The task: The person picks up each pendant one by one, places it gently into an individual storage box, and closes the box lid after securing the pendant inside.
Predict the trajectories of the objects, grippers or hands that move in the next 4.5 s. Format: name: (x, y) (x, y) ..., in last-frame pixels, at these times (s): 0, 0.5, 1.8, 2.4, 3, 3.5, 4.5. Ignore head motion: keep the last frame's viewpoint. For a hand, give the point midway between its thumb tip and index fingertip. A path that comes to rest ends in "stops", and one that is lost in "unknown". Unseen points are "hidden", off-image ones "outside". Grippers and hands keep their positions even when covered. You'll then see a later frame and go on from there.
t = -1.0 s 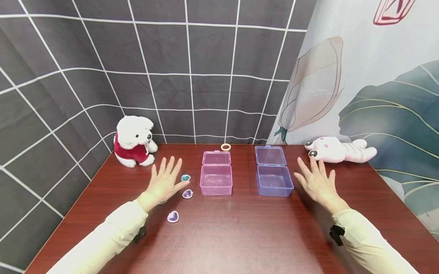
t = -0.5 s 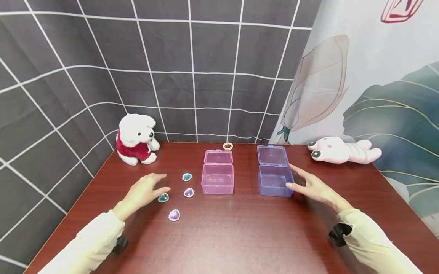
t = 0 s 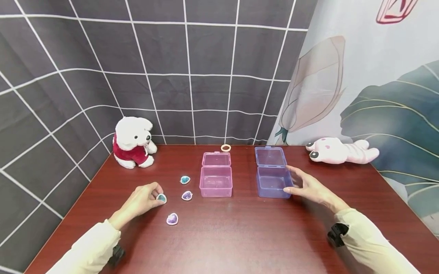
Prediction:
teal heart pendant: (161, 199) (201, 165) (284, 188) (282, 192) stops
teal heart pendant: (185, 180) (185, 180) (185, 180) (185, 180) (185, 180) (184, 178) (281, 176)
left hand: (165, 200) (205, 167) (284, 188) (283, 189) (204, 160) (186, 179) (284, 177)

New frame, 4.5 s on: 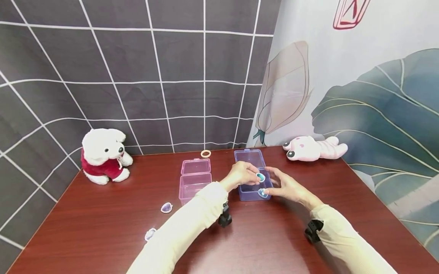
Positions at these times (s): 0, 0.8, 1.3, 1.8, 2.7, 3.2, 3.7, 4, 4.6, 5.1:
purple heart pendant: (150, 234) (150, 234) (150, 234) (150, 234) (153, 230) (192, 180) (203, 194) (203, 200) stops
right hand: (268, 181) (268, 181) (269, 178) (215, 185) (209, 185) stops

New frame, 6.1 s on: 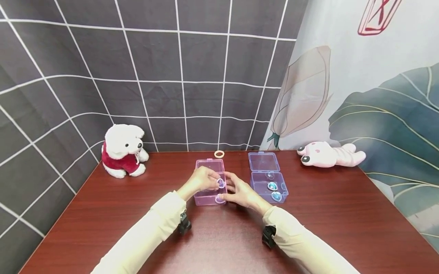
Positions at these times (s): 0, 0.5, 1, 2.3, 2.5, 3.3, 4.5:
left hand: (222, 184) (221, 186) (210, 172) (197, 186) (197, 186) (198, 174) (254, 158)
right hand: (223, 186) (223, 186) (223, 186) (225, 182) (223, 183) (240, 173) (285, 185)

